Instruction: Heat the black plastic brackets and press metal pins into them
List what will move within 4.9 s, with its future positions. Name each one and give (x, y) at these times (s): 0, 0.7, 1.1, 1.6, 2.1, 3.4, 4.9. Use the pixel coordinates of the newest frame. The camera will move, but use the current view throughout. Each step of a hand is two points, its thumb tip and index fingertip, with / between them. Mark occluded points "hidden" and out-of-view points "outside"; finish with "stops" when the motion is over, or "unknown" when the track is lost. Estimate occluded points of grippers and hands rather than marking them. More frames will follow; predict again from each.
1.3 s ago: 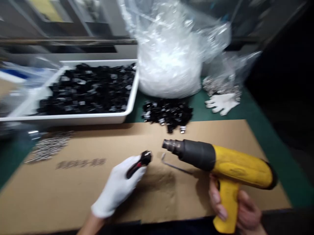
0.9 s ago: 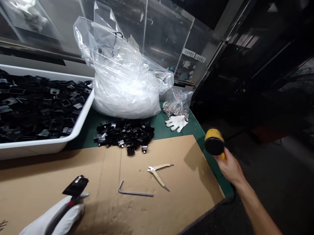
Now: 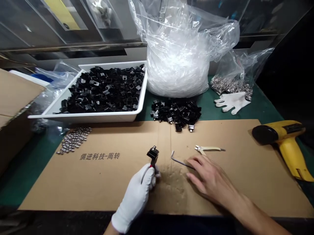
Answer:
red and black pliers: (150, 170) (150, 186) (151, 189) (152, 190) (154, 193) (168, 186) (169, 188)
metal hex key: (182, 163) (184, 161) (179, 165) (175, 170) (176, 180) (174, 170) (182, 173)
black plastic bracket: (153, 153) (157, 173) (159, 177) (161, 179) (163, 181) (164, 169) (169, 173)
small metal pin: (155, 148) (158, 168) (160, 172) (163, 173) (166, 175) (166, 164) (172, 168)
left hand: (154, 167)/(159, 177) (154, 185)/(157, 193) (157, 190)/(158, 198) (158, 191)/(159, 199) (160, 194)/(159, 205) (163, 183)/(174, 201) (169, 189)/(173, 208)
right hand: (191, 172)/(188, 164) (189, 174)/(183, 159) (188, 181)/(180, 163) (184, 184)/(175, 168) (180, 189)/(174, 188) (178, 174)/(173, 167) (181, 186)/(178, 171)

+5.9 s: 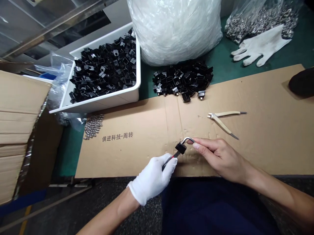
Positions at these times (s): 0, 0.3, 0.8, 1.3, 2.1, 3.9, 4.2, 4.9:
red and black pliers: (171, 159) (170, 155) (170, 152) (170, 152) (170, 164) (167, 153) (161, 151) (116, 159)
metal hex key: (192, 140) (191, 137) (191, 134) (193, 137) (185, 140) hidden (193, 140) (114, 131)
black plastic bracket: (181, 148) (181, 145) (182, 144) (184, 148) (175, 153) (180, 151) (174, 147) (115, 147)
small metal pin: (183, 143) (182, 140) (183, 138) (186, 142) (177, 147) hidden (185, 145) (108, 135)
left hand: (176, 159)/(172, 172) (175, 156)/(170, 168) (174, 154)/(171, 162) (174, 157)/(168, 161) (173, 162)/(172, 178) (169, 155)/(164, 153) (165, 154)/(162, 150) (115, 158)/(121, 156)
right hand: (193, 149)/(188, 149) (194, 140)/(183, 143) (193, 139)/(187, 147) (197, 141)/(204, 151) (188, 143)/(177, 146) unknown

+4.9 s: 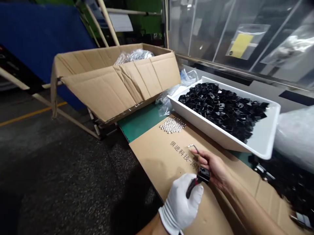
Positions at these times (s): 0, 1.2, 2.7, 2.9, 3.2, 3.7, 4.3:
red and black pliers: (194, 184) (189, 183) (205, 118) (215, 127) (251, 175) (307, 198) (305, 198)
metal hex key: (197, 150) (174, 134) hidden (256, 227) outside (253, 232) (249, 230)
small metal pin: (189, 146) (171, 131) hidden hidden hidden hidden hidden
left hand: (199, 186)/(200, 188) (196, 186)/(195, 187) (200, 121)/(198, 116) (210, 134)/(207, 127) (246, 182)/(239, 172) (307, 197)/(291, 186) (312, 192)/(291, 180)
right hand: (199, 150)/(193, 151) (174, 135)/(173, 137) unknown

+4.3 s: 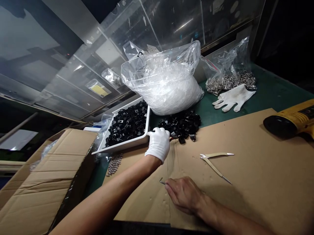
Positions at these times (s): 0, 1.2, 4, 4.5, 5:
yellow heat gun: (297, 120) (297, 120) hidden (230, 163) (230, 162)
red and black pliers: (170, 138) (158, 164) (158, 167) (156, 171) (157, 171)
metal hex key: (164, 183) (176, 165) (203, 142) stops
black plastic bracket: (175, 135) (163, 151) (158, 155) (154, 160) (155, 160)
left hand: (163, 137)/(165, 135) (162, 167)/(164, 169) (163, 168)/(164, 167) (161, 169)/(161, 167) (161, 168)/(162, 166)
right hand: (166, 190)/(170, 189) (179, 170)/(176, 170) unknown

